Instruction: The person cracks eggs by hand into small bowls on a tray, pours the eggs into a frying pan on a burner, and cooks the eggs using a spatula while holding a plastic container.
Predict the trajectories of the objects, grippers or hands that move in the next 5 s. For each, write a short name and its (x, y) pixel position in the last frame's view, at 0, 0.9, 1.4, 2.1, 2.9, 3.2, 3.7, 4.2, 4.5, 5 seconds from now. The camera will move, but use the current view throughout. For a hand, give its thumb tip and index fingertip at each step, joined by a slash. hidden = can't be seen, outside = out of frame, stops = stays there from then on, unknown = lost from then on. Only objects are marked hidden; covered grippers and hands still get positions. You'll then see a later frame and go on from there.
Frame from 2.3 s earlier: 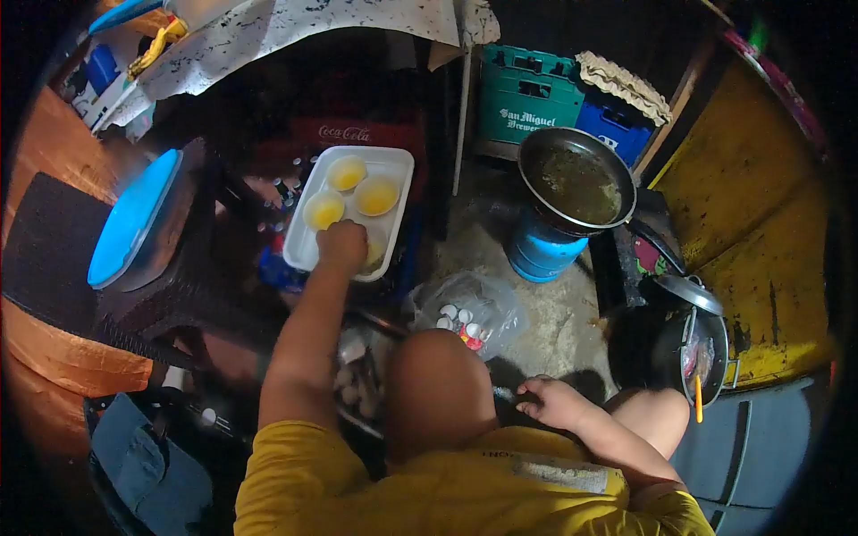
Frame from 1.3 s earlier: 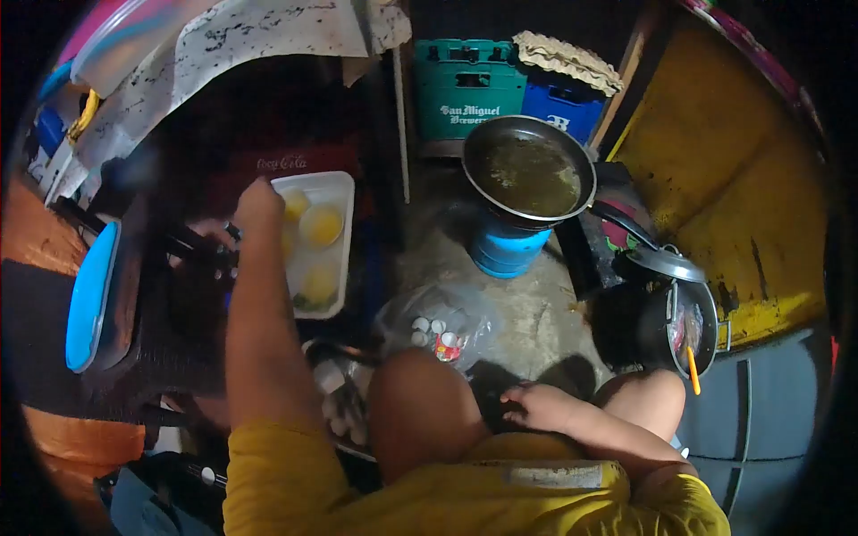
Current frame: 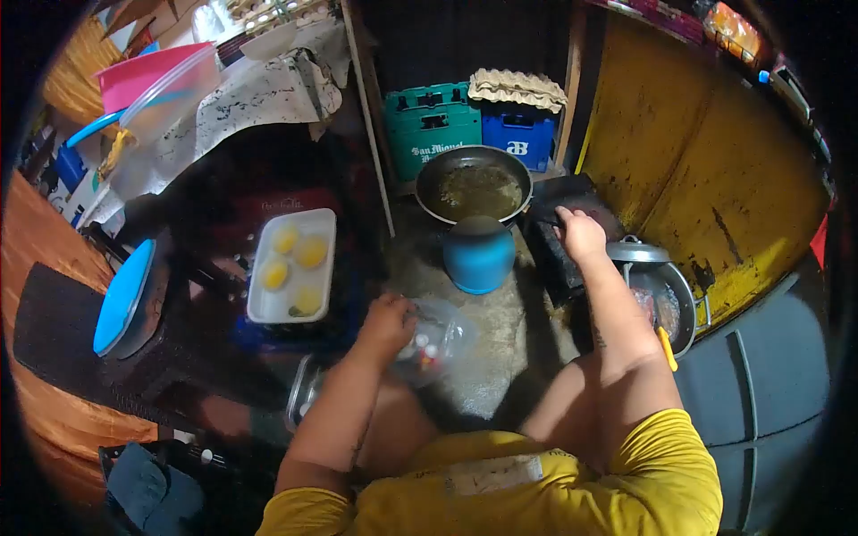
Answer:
small white bowl: (273, 275) (273, 275) (273, 275) (273, 275) (273, 275) (273, 275) (276, 271) (271, 275) (264, 274) (309, 237)
left hand: (413, 321)/(411, 309) (418, 313)/(415, 306) (420, 319)/(417, 309) (423, 320)/(418, 310) (416, 311)/(410, 299) (298, 277)/(293, 275) (280, 299)/(268, 288) (272, 295)/(258, 293) (262, 292)/(249, 291) (296, 260)/(288, 252)

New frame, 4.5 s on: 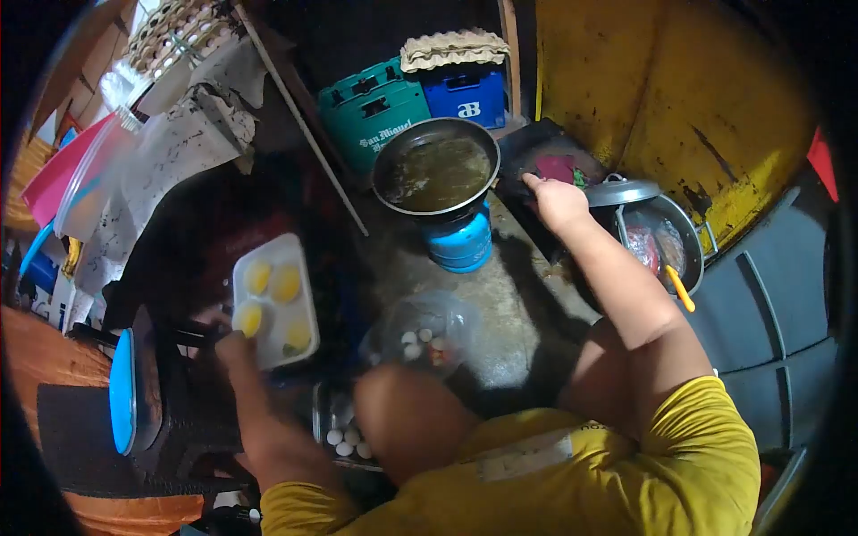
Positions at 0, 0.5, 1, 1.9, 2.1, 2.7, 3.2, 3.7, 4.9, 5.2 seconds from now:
small white bowl: (248, 319) (275, 273) (388, 172) (432, 159) (434, 157) (448, 139) (443, 136) (386, 155) (262, 306) (258, 321)
black frying pan: (436, 166) (439, 165) (445, 162) (454, 163) (455, 163) (451, 164) (451, 163) (442, 163) (432, 168) (432, 167)
left hand: (252, 338)/(239, 341) (270, 301)/(260, 296) (369, 184)/(366, 186) (415, 157)/(408, 151) (416, 152)/(411, 150) (433, 140)/(430, 132) (434, 146)/(428, 139) (372, 172)/(372, 169) (260, 311)/(252, 313) (278, 297)/(264, 302)

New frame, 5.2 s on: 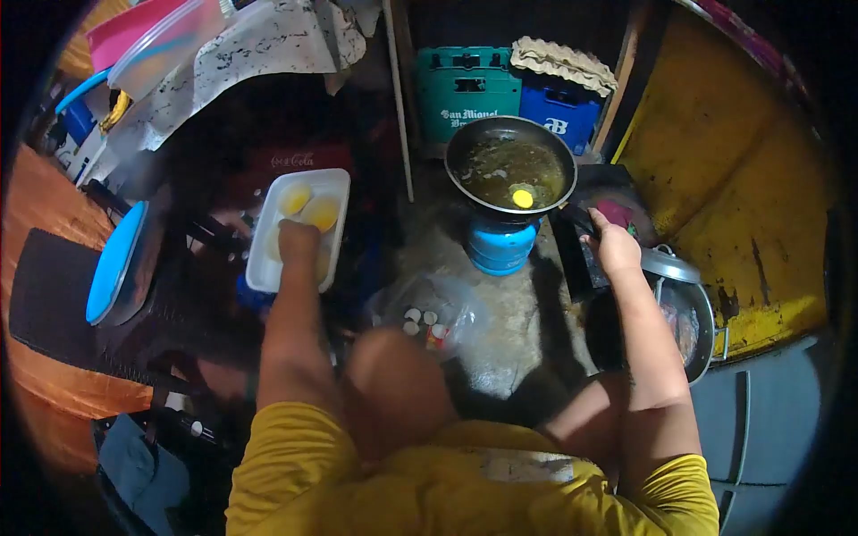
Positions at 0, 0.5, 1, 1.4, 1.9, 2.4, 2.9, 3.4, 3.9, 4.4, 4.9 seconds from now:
small white bowl: (320, 214) (322, 213) (316, 212) (334, 196) (452, 139) (513, 133) (524, 125) (543, 106) (516, 118) (442, 160) (308, 222)
black frying pan: (511, 165) (512, 165) (512, 165) (513, 164) (518, 165) (527, 168) (529, 166) (532, 169) (529, 168) (518, 165) (511, 166)
left hand: (308, 226)/(291, 225) (316, 229)/(303, 228) (308, 229)/(299, 229) (308, 218)/(306, 216) (429, 149)/(428, 141) (494, 127)/(487, 120) (514, 112)/(507, 104) (533, 102)/(533, 97) (497, 117)/(490, 113) (418, 172)/(417, 167) (296, 242)/(290, 244)

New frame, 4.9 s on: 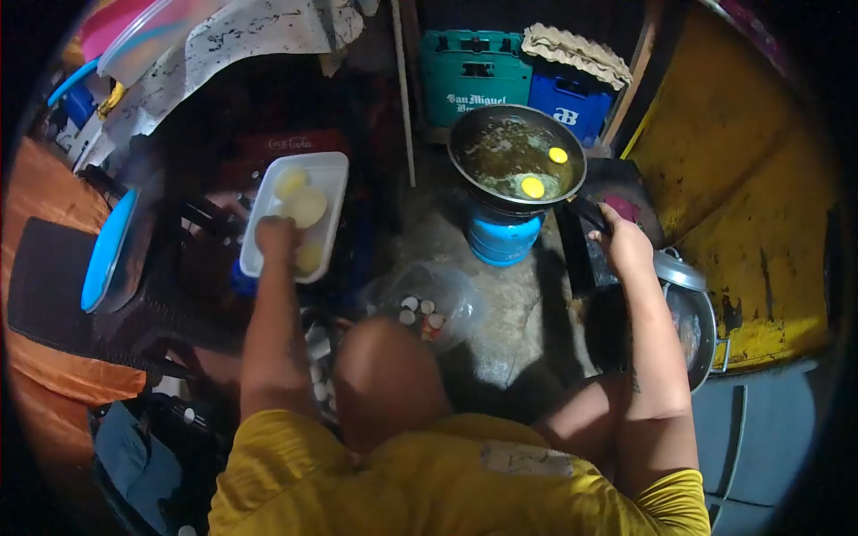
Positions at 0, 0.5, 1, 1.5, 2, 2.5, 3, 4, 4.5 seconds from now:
small white bowl: (291, 184) (291, 184) (291, 182) (290, 181) (291, 183) (288, 183) (285, 180) (444, 114) (466, 109)
left hand: (292, 227)/(286, 228) (293, 198)/(281, 203) (285, 199)/(274, 198) (275, 192)/(262, 196) (273, 190)/(267, 194) (269, 199)/(264, 198) (262, 200)/(261, 199) (415, 109)/(406, 109) (444, 98)/(434, 98)

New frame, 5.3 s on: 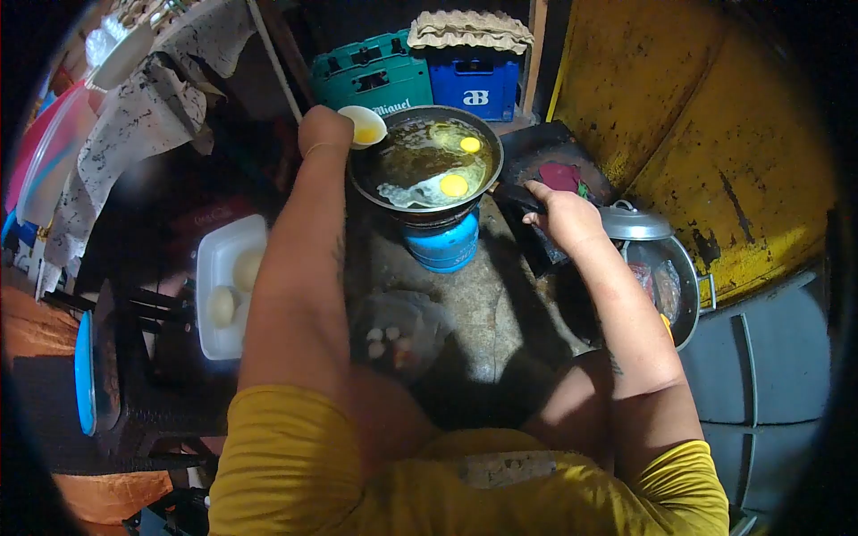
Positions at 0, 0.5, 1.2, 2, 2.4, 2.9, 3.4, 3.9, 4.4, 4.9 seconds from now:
small white bowl: (362, 127) (366, 124) (363, 112) (343, 113) (321, 174) (213, 261) (223, 259) (220, 266) stops
left hand: (339, 122)/(332, 122) (342, 116)/(337, 116) (349, 106)/(344, 104) (320, 117)/(313, 120) (296, 193)/(299, 202) (197, 270)/(196, 276) (208, 272)/(204, 277) (247, 245)/(232, 237) (373, 275)/(359, 260) (360, 271)/(348, 260)

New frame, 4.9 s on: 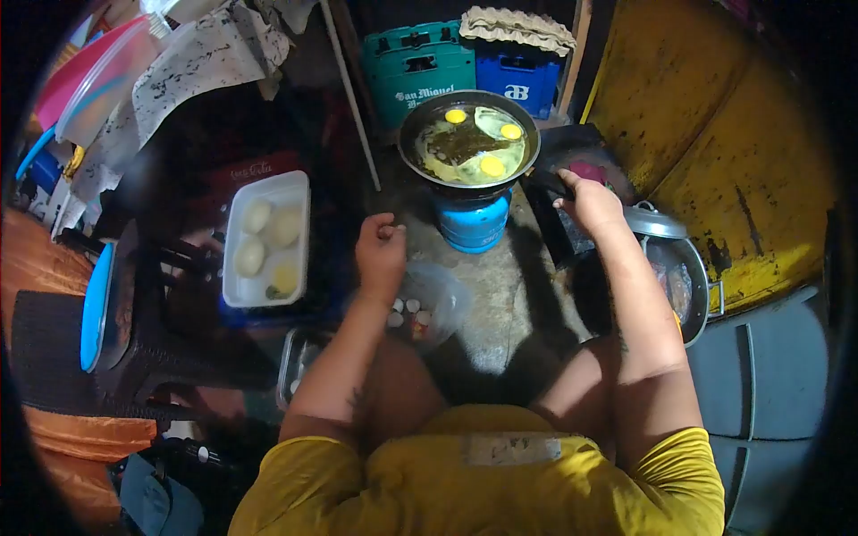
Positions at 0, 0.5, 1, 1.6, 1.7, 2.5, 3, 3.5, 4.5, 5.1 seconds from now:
left hand: (400, 229)/(390, 218) (403, 232)/(394, 222) (407, 233)/(399, 223) (413, 233)/(405, 225) (413, 233)/(404, 224) (415, 236)/(404, 225) (415, 235)/(407, 224) (347, 243)/(331, 231) (319, 388)/(309, 384) (265, 362)/(251, 342)
right hand: (561, 206)/(561, 173) (560, 205)/(561, 172) (560, 204)/(562, 171) (561, 204)/(561, 171) (561, 204)/(561, 171) (564, 197)/(574, 163) (629, 474)/(604, 519) outside (419, 378)/(421, 356) (297, 336)/(303, 330)

